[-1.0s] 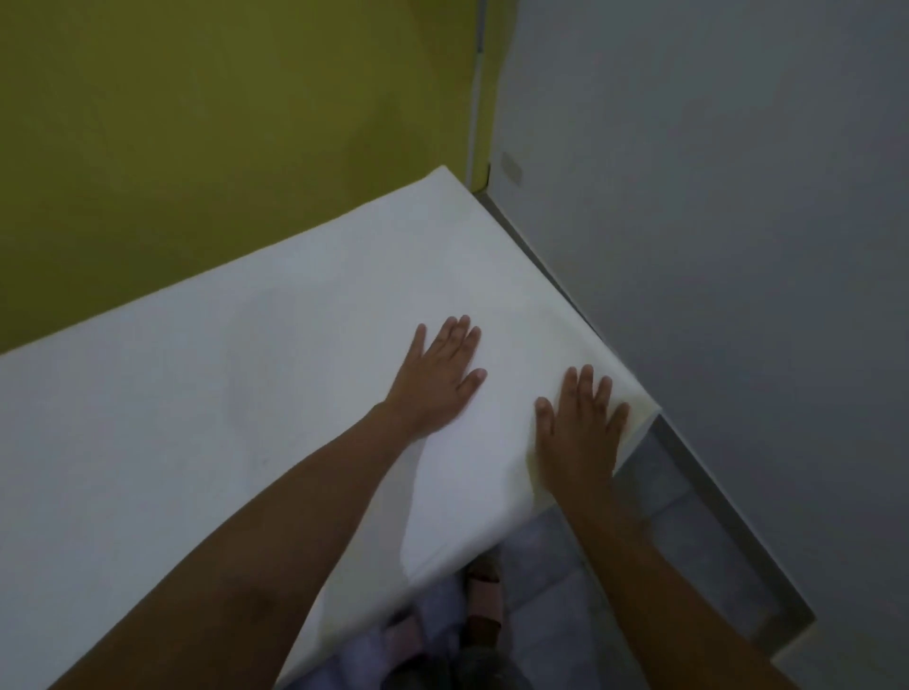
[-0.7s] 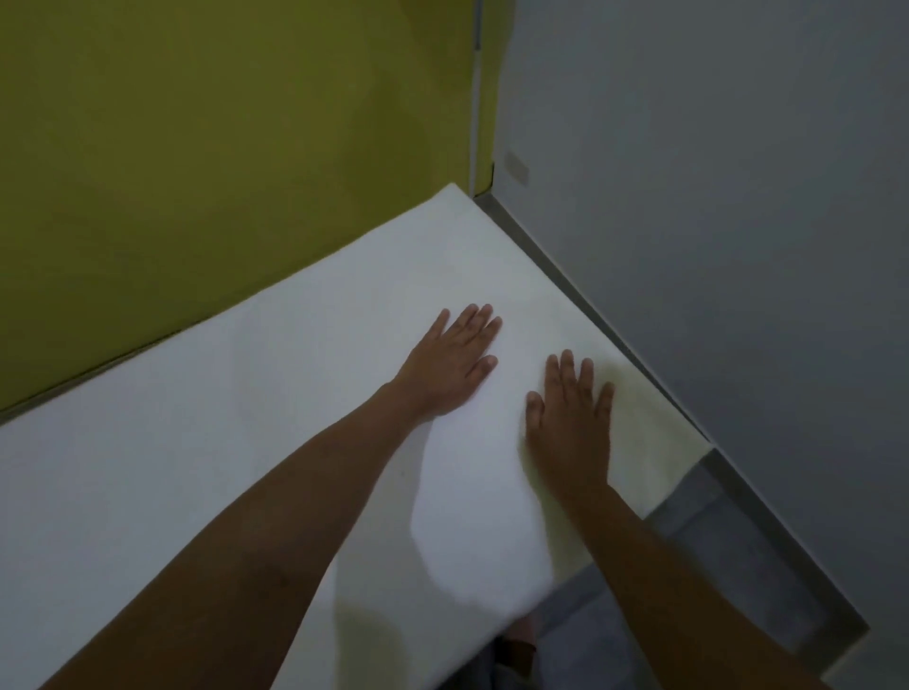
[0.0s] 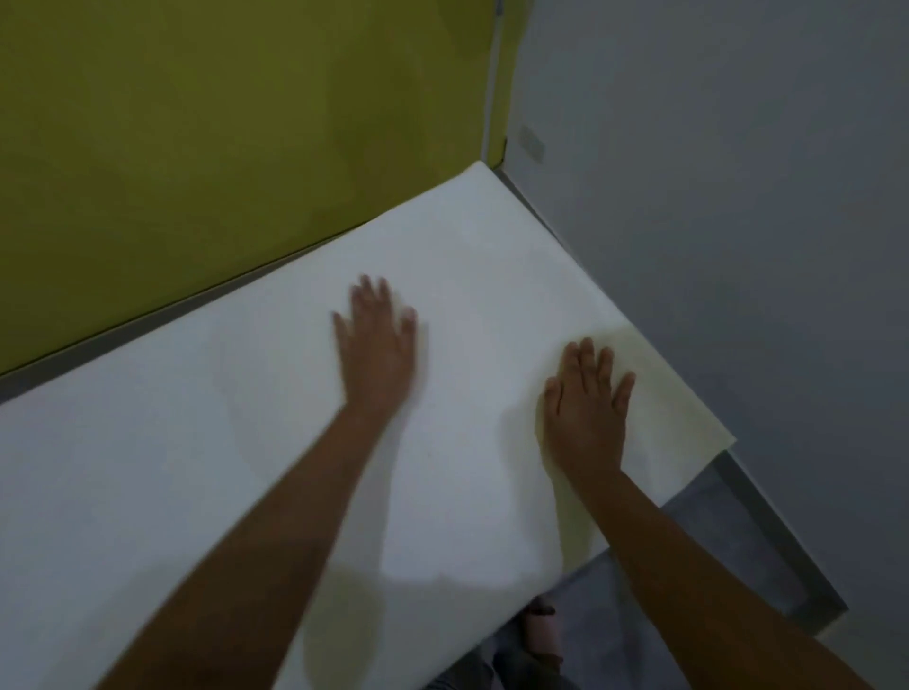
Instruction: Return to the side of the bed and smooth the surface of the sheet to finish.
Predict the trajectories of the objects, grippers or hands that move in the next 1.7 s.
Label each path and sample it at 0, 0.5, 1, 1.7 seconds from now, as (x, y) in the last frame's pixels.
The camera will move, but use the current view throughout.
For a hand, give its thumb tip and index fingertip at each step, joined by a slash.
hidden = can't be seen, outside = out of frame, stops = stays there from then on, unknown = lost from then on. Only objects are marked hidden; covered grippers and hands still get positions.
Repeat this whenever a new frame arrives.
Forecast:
left hand: (402, 318)/(373, 287) (320, 581)/(275, 556) outside outside
right hand: (556, 381)/(575, 348) (527, 455)/(531, 408) (480, 582)/(477, 518) outside/(188, 678)

